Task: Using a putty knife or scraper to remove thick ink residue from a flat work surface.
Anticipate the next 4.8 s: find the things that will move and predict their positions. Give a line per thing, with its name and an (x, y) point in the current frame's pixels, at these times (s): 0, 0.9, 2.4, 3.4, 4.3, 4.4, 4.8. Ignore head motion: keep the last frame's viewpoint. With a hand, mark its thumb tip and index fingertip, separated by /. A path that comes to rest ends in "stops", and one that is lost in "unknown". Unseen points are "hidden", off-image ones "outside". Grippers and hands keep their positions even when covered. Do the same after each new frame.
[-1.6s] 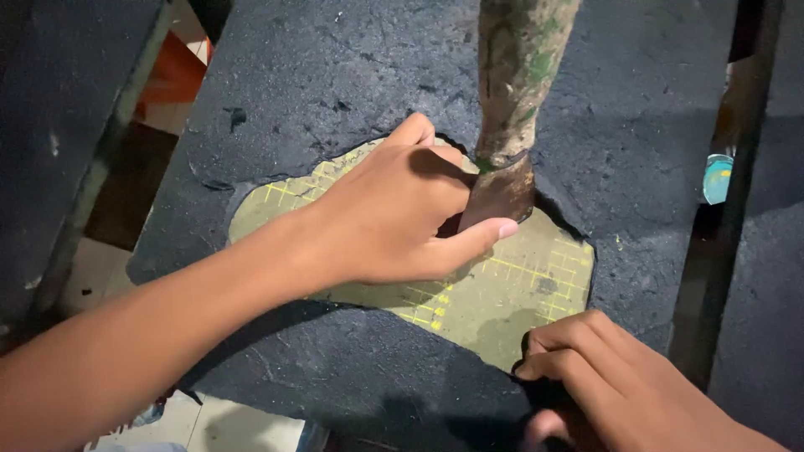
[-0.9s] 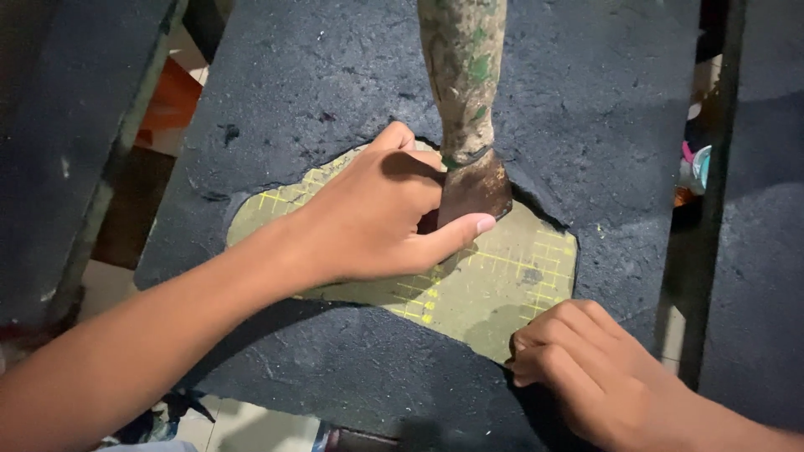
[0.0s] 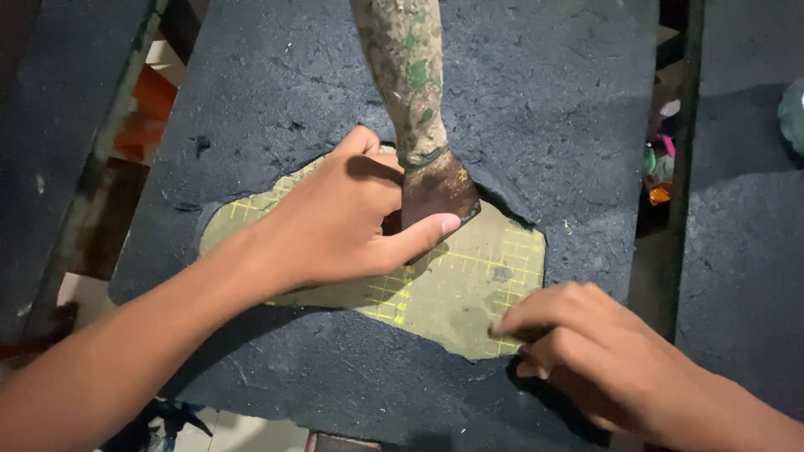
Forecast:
left hand: (450, 227)/(354, 237) (448, 229)/(351, 244) (443, 231)/(341, 246) (443, 233)/(338, 248) (445, 237)/(342, 249) stops
right hand: (525, 370)/(523, 367) (571, 357)/(553, 358) (591, 336)/(612, 341) (554, 363)/(616, 314) (569, 325)/(605, 318) (577, 322)/(615, 319) (582, 320)/(593, 277)

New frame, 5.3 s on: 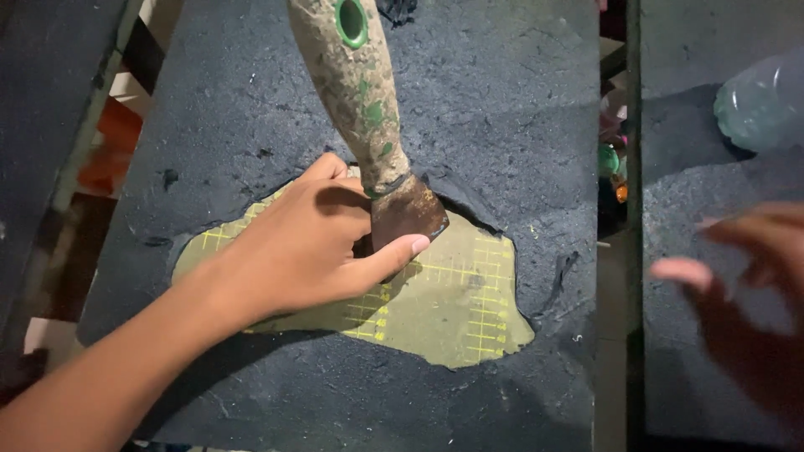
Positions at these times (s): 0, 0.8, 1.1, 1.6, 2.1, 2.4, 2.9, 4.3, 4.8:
putty knife with crusted green handle: (374, 136) (376, 138) (380, 138) (382, 137) (377, 140) (385, 137) (388, 143) (400, 160) (403, 164)
left hand: (418, 250)/(317, 268) (419, 248)/(320, 265) (421, 248)/(321, 265) (418, 247)/(323, 269) (418, 247)/(317, 262) (414, 253)/(321, 275) (412, 254)/(331, 264) (418, 266)/(319, 276) (417, 266)/(338, 265)
right hand: (662, 279)/(706, 230) (523, 331)/(556, 328) (523, 323)/(564, 322) (619, 187)/(658, 196) (581, 239)/(596, 238) (526, 92)/(530, 121) outside (494, 145)/(543, 188) (495, 290)/(546, 305)

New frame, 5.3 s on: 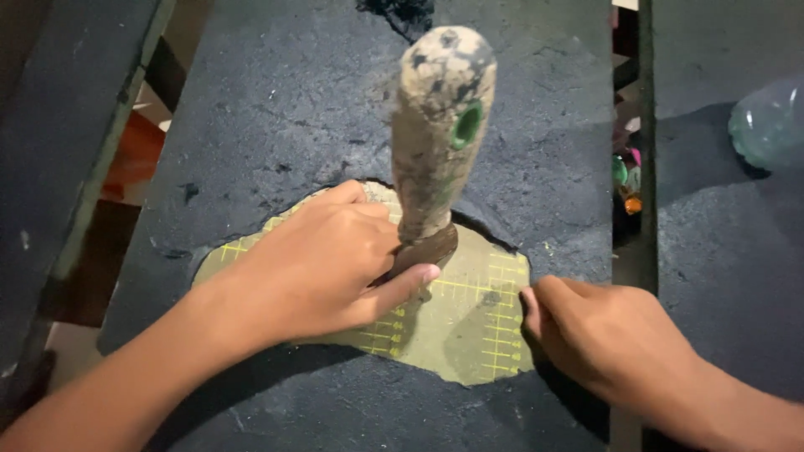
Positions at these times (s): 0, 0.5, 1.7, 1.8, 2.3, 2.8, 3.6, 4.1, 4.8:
right hand: (529, 307)/(563, 320) (543, 289)/(593, 313) (567, 241)/(619, 282) (537, 284)/(584, 304) (522, 289)/(579, 309) (546, 229)/(584, 238) (520, 254)/(553, 250) (528, 215)/(535, 212) (512, 7)/(527, 38)

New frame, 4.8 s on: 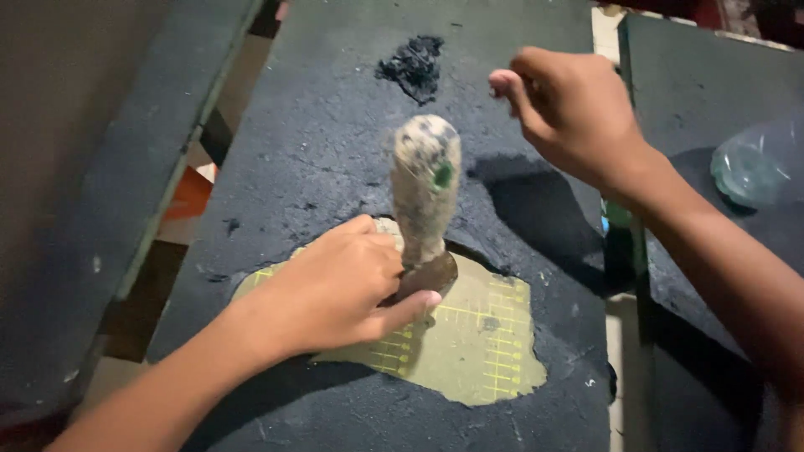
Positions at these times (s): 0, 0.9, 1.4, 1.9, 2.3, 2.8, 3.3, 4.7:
putty knife with crusted green handle: (423, 220) (422, 231) (426, 232) (433, 240) (433, 324) (451, 331) (482, 335) (493, 316)
left hand: (438, 307)/(356, 311) (436, 307)/(357, 308) (439, 309)/(365, 309) (508, 317)/(490, 304) outside (456, 346)/(442, 301) (489, 395)/(488, 295) (516, 372)/(485, 261)
right hand: (500, 78)/(515, 100) (445, 85)/(428, 68) (446, 87)/(466, 67) (503, 301)/(467, 239) (474, 332)/(439, 332) (549, 230)/(547, 194) (583, 217)/(586, 186) (595, 213)/(582, 189)

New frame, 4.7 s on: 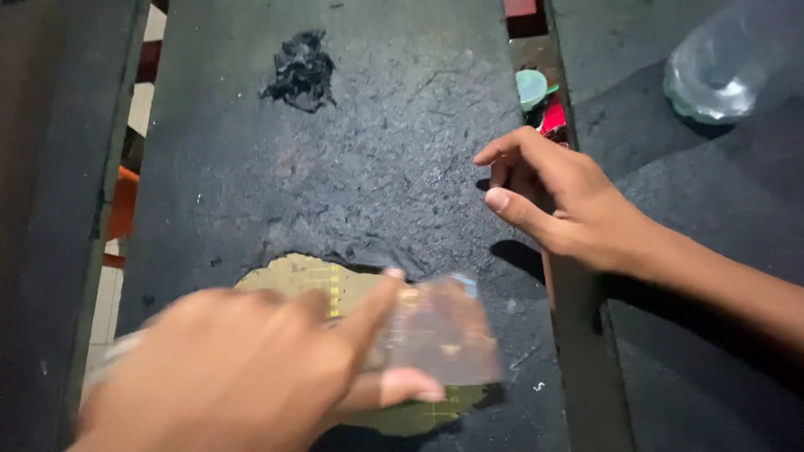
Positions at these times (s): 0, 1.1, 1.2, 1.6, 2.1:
putty knife with crusted green handle: (400, 342) (418, 357) (401, 364) (390, 358) (403, 350)
left hand: (423, 405)/(393, 276) (429, 416)/(398, 304) (420, 425)/(383, 313) (419, 408)/(378, 317) (427, 396)/(391, 301)

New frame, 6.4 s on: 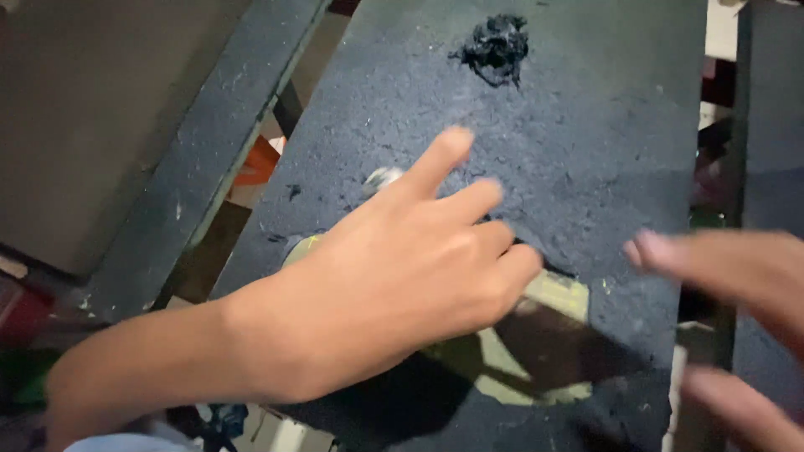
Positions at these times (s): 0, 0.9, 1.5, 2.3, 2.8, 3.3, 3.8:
putty knife with crusted green handle: (387, 183) (496, 233) (487, 228) (492, 231) (479, 263) (518, 244) (519, 242)
left hand: (444, 249)/(450, 288) (418, 332)/(477, 241) (420, 317)/(396, 295) (424, 321)/(398, 300) (406, 334)/(402, 342) (452, 315)/(429, 298) (449, 337)/(428, 311)
right hand: (685, 377)/(646, 248) (445, 327)/(446, 281) (464, 338)/(523, 334) (461, 343)/(540, 327) (447, 371)/(460, 378) (477, 360)/(469, 327) (476, 366)/(518, 365)

